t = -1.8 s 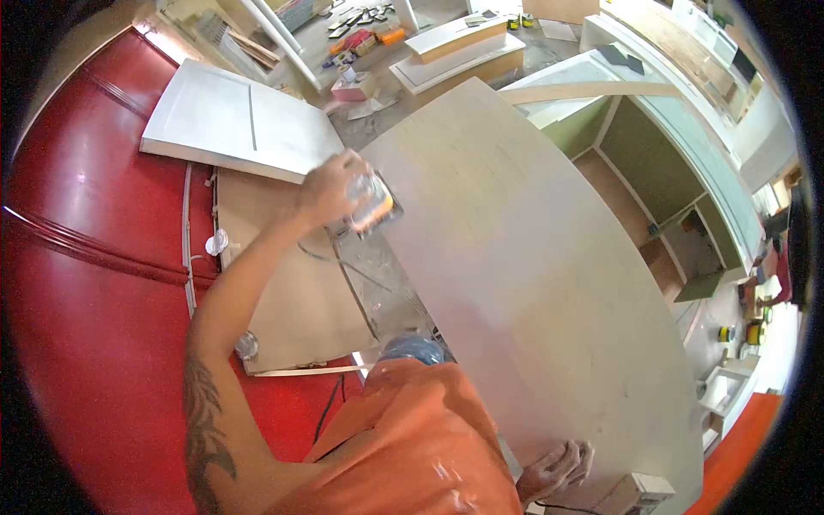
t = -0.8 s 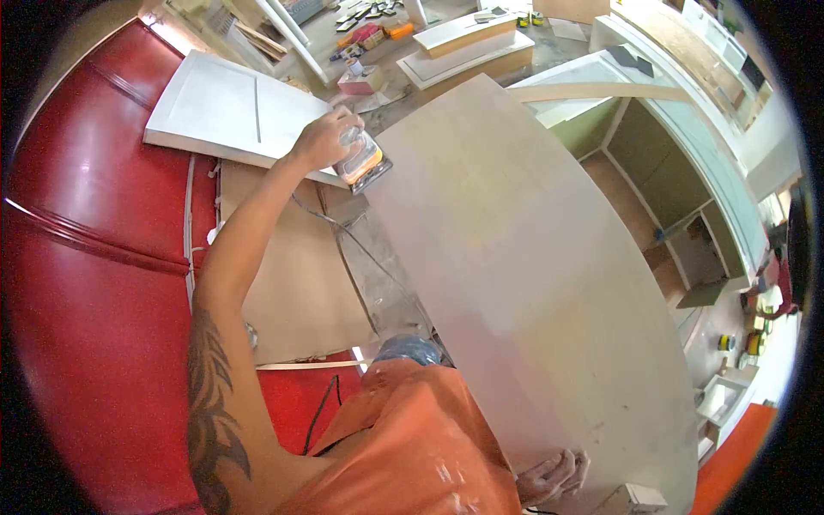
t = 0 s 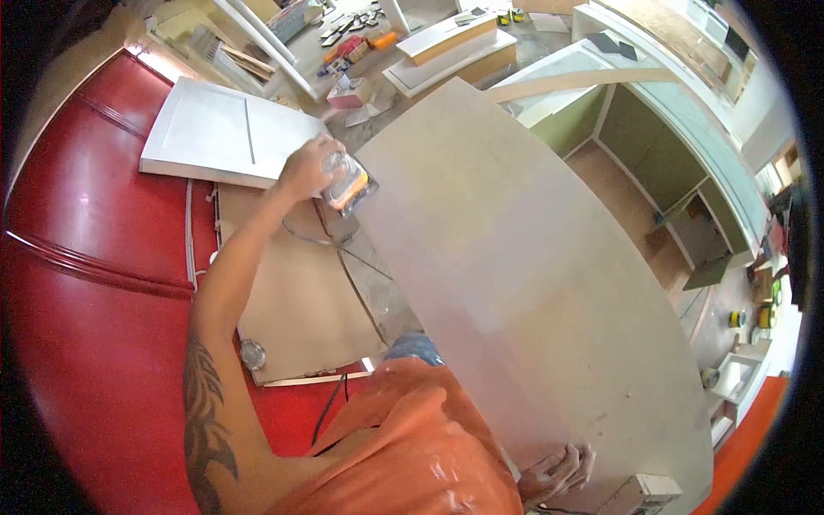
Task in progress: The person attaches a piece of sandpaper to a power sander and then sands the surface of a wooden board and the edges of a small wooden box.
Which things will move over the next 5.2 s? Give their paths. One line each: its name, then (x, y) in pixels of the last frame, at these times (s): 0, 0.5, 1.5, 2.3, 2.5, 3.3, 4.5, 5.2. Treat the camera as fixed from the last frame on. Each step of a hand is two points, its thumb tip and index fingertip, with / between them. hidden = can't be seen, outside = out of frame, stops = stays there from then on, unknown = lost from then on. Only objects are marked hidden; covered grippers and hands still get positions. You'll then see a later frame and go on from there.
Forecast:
orange and grey power sander: (348, 184) (369, 192) (379, 249) (427, 301) (437, 335) (515, 413) (468, 397) (429, 348)
black sander power cord: (354, 255) (351, 255) (352, 311) outside outside (462, 483) (432, 428) (423, 414)
left hand: (343, 169)/(341, 153) (363, 181)/(365, 160) (385, 241)/(383, 221) (430, 299)/(428, 272) (488, 368)/(488, 346) (470, 422)/(501, 415) (367, 148)/(369, 148) (368, 150)/(369, 146)

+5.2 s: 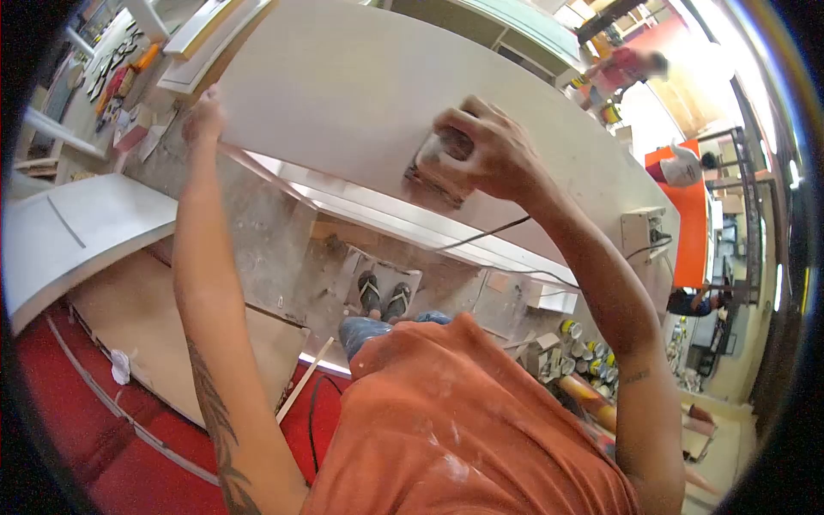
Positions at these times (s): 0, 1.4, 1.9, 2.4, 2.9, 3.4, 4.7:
orange and grey power sander: (440, 167) (561, 216) (547, 207) (402, 167) (531, 225) (610, 252) (634, 255)
black sander power cord: (487, 233) (537, 258) (570, 267) (631, 272) (647, 281) (647, 275) (658, 276)
left hand: (216, 90)/(210, 95) (211, 87)/(205, 102) (210, 86)/(204, 102) (209, 101)/(196, 111) (203, 98)/(196, 110) (596, 165)/(598, 159) (674, 232)/(671, 230)
right hand: (440, 158)/(444, 129) (568, 222)/(572, 198) (556, 219)/(555, 195) (407, 185)/(399, 161) (528, 251)/(524, 226) (610, 248)/(621, 233) (638, 250)/(644, 240)

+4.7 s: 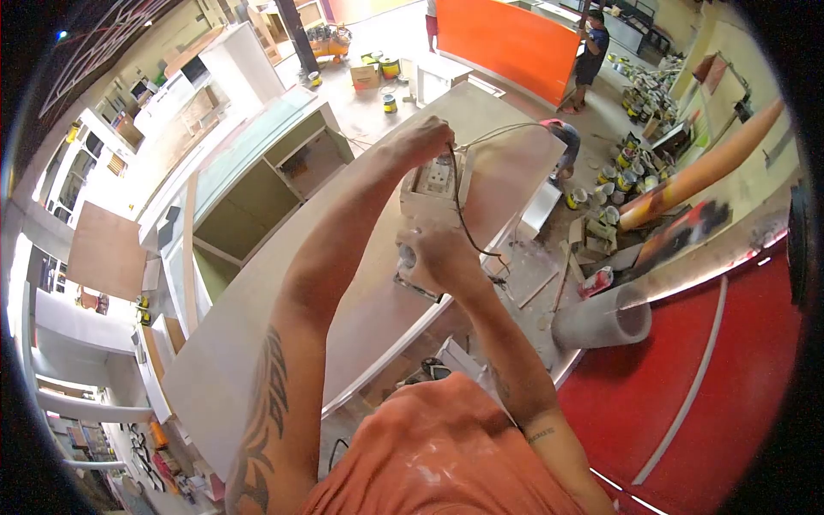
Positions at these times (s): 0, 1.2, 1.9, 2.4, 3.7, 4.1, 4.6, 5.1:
orange and grey power sander: (415, 268) (403, 281) (384, 308) (416, 277) (432, 273) (449, 252) (456, 245) (448, 234)
small wooden box with power sockets: (436, 182) (426, 183) (414, 196) (440, 196) (516, 180) (516, 180) (389, 196) (286, 269)
black sander power cord: (463, 225) (448, 219) (436, 244) (439, 210) (480, 273) (471, 252) (436, 195) (363, 226)
beige extension cable: (502, 130) (502, 130) (502, 130) (502, 130) (525, 128) (477, 100) (379, 109) (295, 203)
left hand: (443, 146)/(440, 148) (423, 145)/(421, 146) (421, 151)/(423, 153) (430, 157)/(434, 160) (516, 148)/(513, 132) (450, 97)/(447, 99) (306, 151)/(309, 150) (203, 281)/(208, 282)
right hand: (410, 261)/(406, 243) (398, 276)/(395, 252) (376, 307)/(376, 284) (408, 271)/(406, 248) (408, 256)/(402, 248) (419, 269)/(421, 256) (454, 236)/(460, 217) (443, 217)/(446, 197)

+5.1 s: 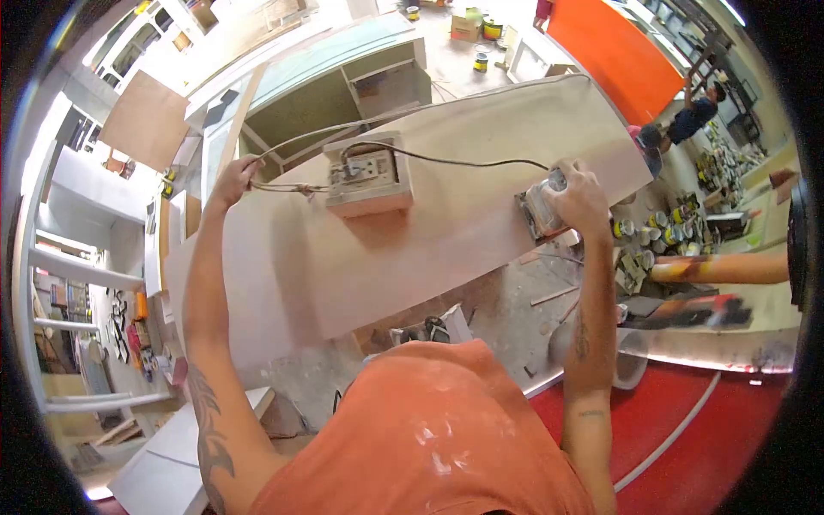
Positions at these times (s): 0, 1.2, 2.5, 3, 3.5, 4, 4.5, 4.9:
orange and grey power sander: (543, 206) (344, 282) (272, 325) (348, 324) (456, 239) (514, 205) (374, 252) (299, 302)
small wooden box with power sockets: (368, 175) (266, 226) stops
black sander power cord: (463, 164) (314, 234) (279, 253) (291, 261) (336, 212) (367, 269) (350, 298) (276, 341)
beige extension cable: (386, 116) (302, 163) (265, 185) stops
left hand: (259, 162)/(263, 165) (206, 232)/(204, 229) (217, 318)/(210, 306) (216, 304)/(211, 296) (240, 220)/(241, 212) (241, 223)/(239, 215) (299, 272)/(303, 271) (270, 337)/(267, 337)
right hand: (547, 188)/(554, 171) (336, 276)/(335, 251) (270, 333)/(257, 317) (358, 326)/(347, 302) (474, 214)/(470, 192) (521, 183)/(523, 168) (369, 243)/(372, 221) (295, 301)/(287, 282)

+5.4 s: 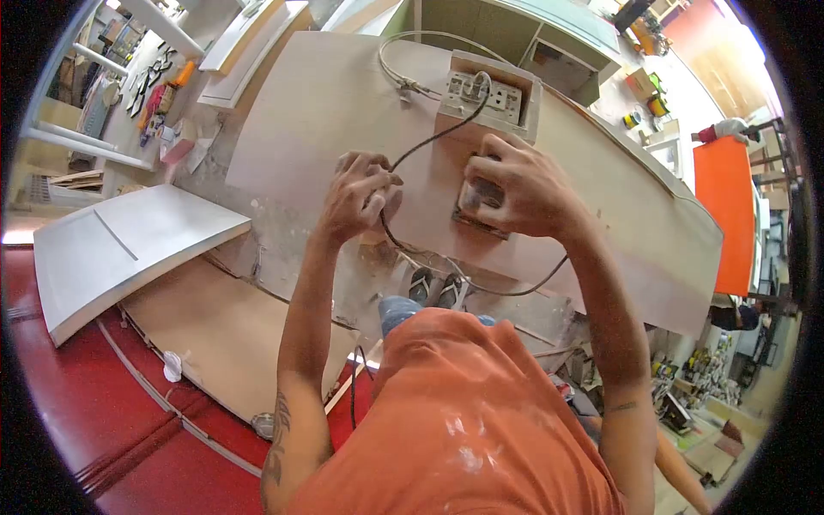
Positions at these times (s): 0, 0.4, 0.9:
orange and grey power sander: (482, 202) (528, 245) (443, 222)
black sander power cord: (389, 232) (399, 160) (394, 159)
right hand: (478, 215)/(475, 184) (529, 271)/(532, 246) (449, 227)/(459, 199)

